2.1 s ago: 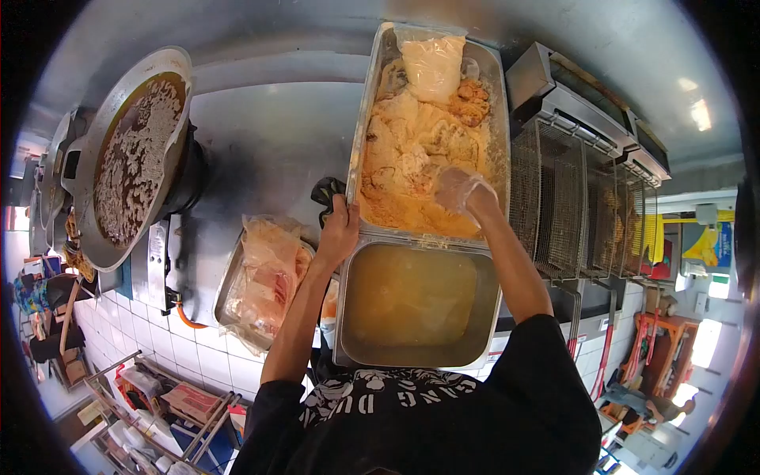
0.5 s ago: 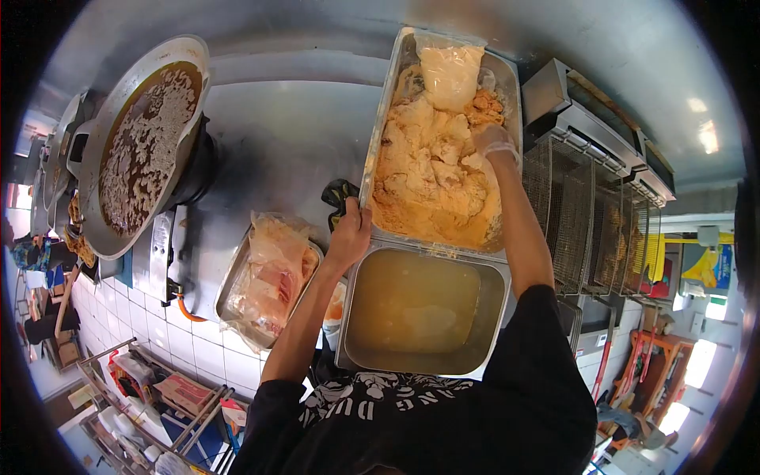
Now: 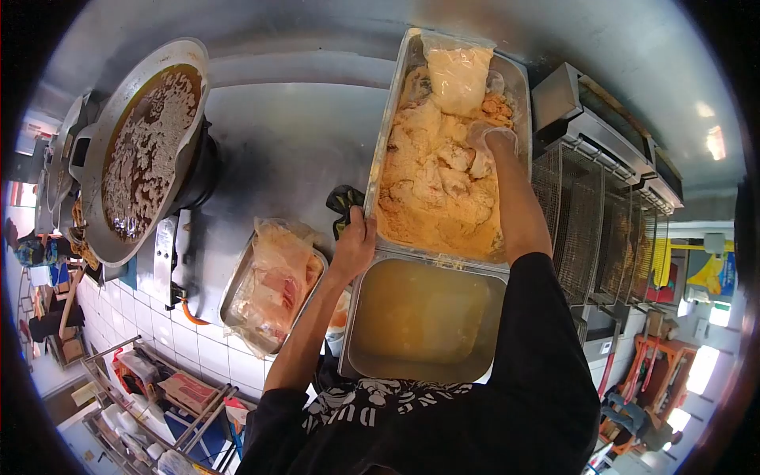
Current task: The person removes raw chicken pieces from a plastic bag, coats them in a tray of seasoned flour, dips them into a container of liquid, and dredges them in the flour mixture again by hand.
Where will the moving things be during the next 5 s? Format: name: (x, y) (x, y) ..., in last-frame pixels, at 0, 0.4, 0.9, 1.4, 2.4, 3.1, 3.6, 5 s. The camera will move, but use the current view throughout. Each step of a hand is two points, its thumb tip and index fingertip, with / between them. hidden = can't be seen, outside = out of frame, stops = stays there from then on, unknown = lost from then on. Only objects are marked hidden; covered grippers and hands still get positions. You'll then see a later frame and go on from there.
flour-coated chicken pieces: (461, 157) (466, 158) (453, 161) (460, 151) (483, 143) (433, 298) (435, 307) (419, 314)
right hand: (482, 139)/(485, 139) (479, 138)/(482, 135) (442, 155)/(444, 149) (464, 163)/(465, 159) (496, 136)/(494, 131) (470, 312)/(463, 295) (430, 321)/(426, 306) (415, 321)/(409, 308)

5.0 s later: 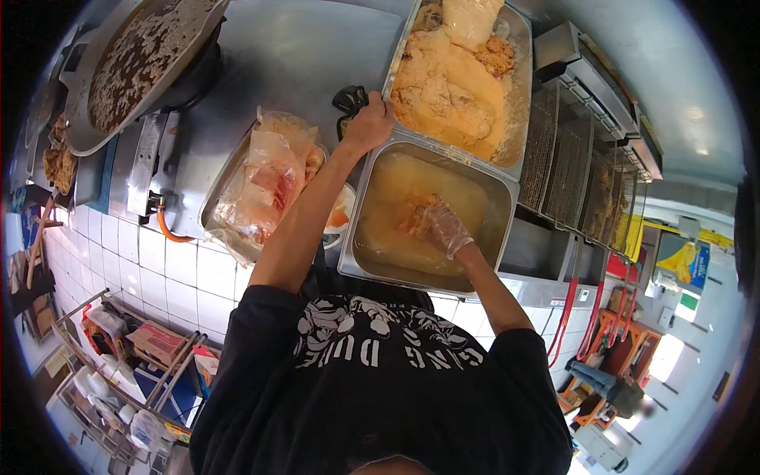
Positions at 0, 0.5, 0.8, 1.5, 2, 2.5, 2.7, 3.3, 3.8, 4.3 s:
flour-coated chicken pieces: (419, 218) (452, 216) (461, 214) (453, 219) (508, 93) (486, 68) stops
flour-coated chicken pieces: hidden hidden hidden hidden hidden (463, 108) (463, 108) (470, 110) (475, 121) (473, 123)
right hand: (417, 223)/(410, 211) (448, 230)/(443, 205) (463, 232)/(467, 209) (461, 241)/(468, 211) (508, 105)/(512, 76) (509, 83)/(511, 72) (498, 126)/(501, 125) (488, 112)/(493, 109) (488, 129)/(495, 138) (480, 139)/(487, 141)

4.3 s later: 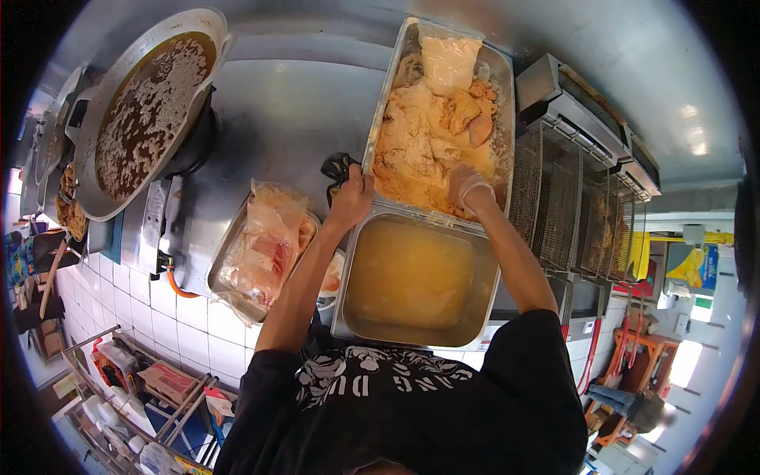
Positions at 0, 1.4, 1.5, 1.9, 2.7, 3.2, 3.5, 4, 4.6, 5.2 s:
flour-coated chicken pieces: (456, 180) (487, 194) (484, 211) (473, 181) (474, 241) (418, 281) (405, 269) (415, 272) (429, 296) (447, 291)
right hand: (465, 195)/(472, 197) (521, 191)/(524, 181) (520, 205)/(523, 195) (492, 170)/(495, 163) (505, 245)/(506, 237) (410, 265)/(411, 261) (409, 263)/(408, 251) (418, 282)/(417, 267) (440, 297)/(434, 279) (450, 303)/(459, 273)

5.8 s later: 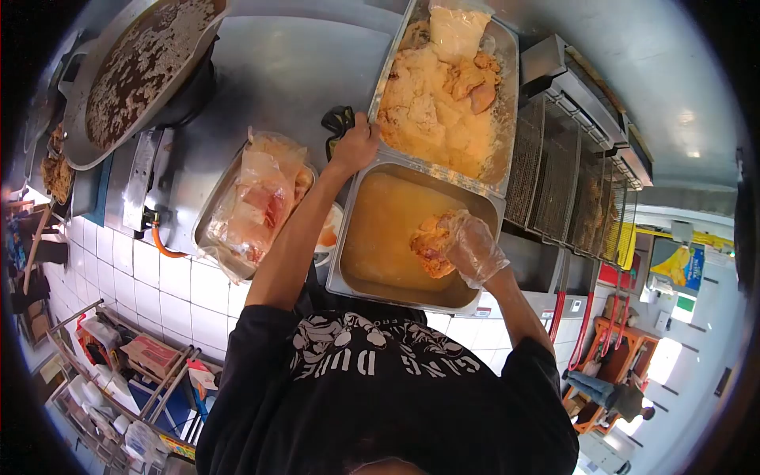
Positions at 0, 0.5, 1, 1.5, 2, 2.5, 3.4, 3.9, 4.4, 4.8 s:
flour-coated chicken pieces: (436, 243) (488, 168) (481, 110) stops
flour-coated chicken pieces: hidden hidden hidden hidden (404, 110) (404, 110) (399, 95) (409, 91) stops
right hand: (441, 243)/(444, 227) (499, 157)/(500, 144) (506, 120)/(505, 116) (427, 113)/(440, 119) (441, 145)/(444, 146) (429, 132)/(413, 108) (415, 102)/(415, 96) (422, 90)/(427, 90) (426, 98)/(431, 96) (419, 88)/(427, 90)

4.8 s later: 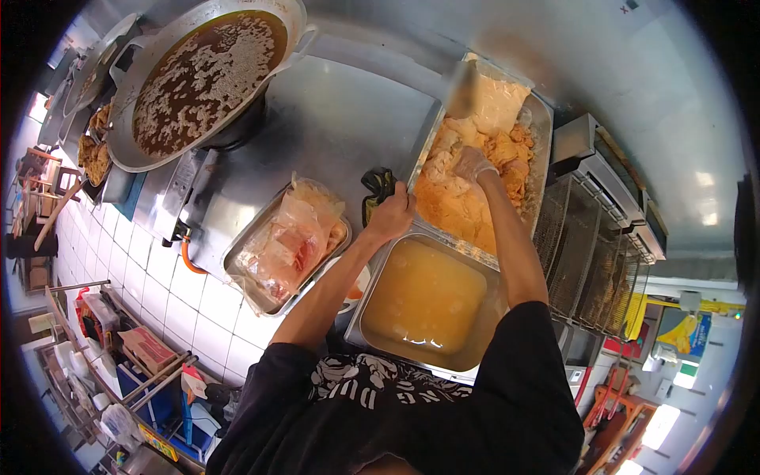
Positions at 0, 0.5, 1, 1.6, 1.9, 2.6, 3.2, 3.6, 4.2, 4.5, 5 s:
flour-coated chicken pieces: (445, 164) (495, 176) (458, 284) (422, 305) (427, 295) (414, 288) (414, 293) (436, 305) (458, 292) (513, 216) (489, 226)
right hand: (456, 160)/(463, 162) (513, 186)/(512, 188) (480, 302)/(476, 282) (429, 307)/(429, 299) (418, 302)/(422, 287) (416, 294)/(416, 280) (430, 307)/(424, 296) (454, 317)/(447, 304) (469, 306)/(463, 284) (533, 229)/(529, 215) (518, 202)/(520, 204)

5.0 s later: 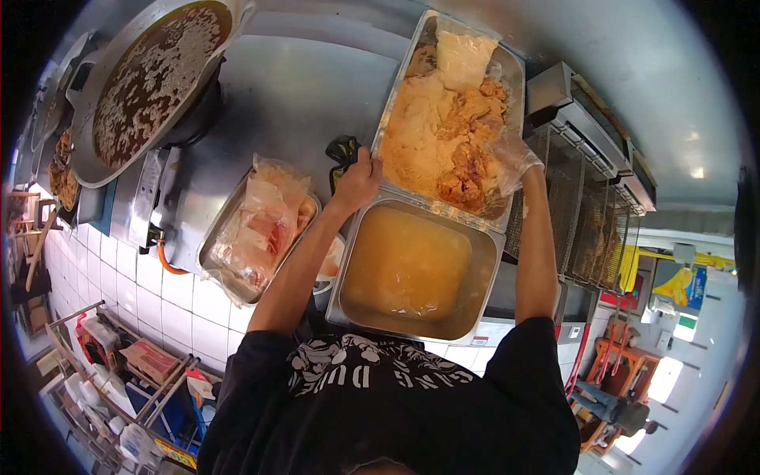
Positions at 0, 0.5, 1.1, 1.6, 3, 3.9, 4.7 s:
clear plastic glove: hidden hidden hidden hidden (501, 63) (474, 147) (477, 163)
left hand: (380, 161)/(368, 163) (469, 198)/(460, 171) (448, 153)/(449, 147) (467, 40)/(466, 38) (394, 209)/(395, 197) (465, 127)/(457, 123) (477, 172)/(475, 170)
right hand: (495, 157)/(497, 159) (471, 149)/(475, 153) (460, 167)/(459, 159) (526, 154)/(521, 145) (502, 59)/(498, 58) (497, 156)/(499, 146) (466, 156)/(461, 165)

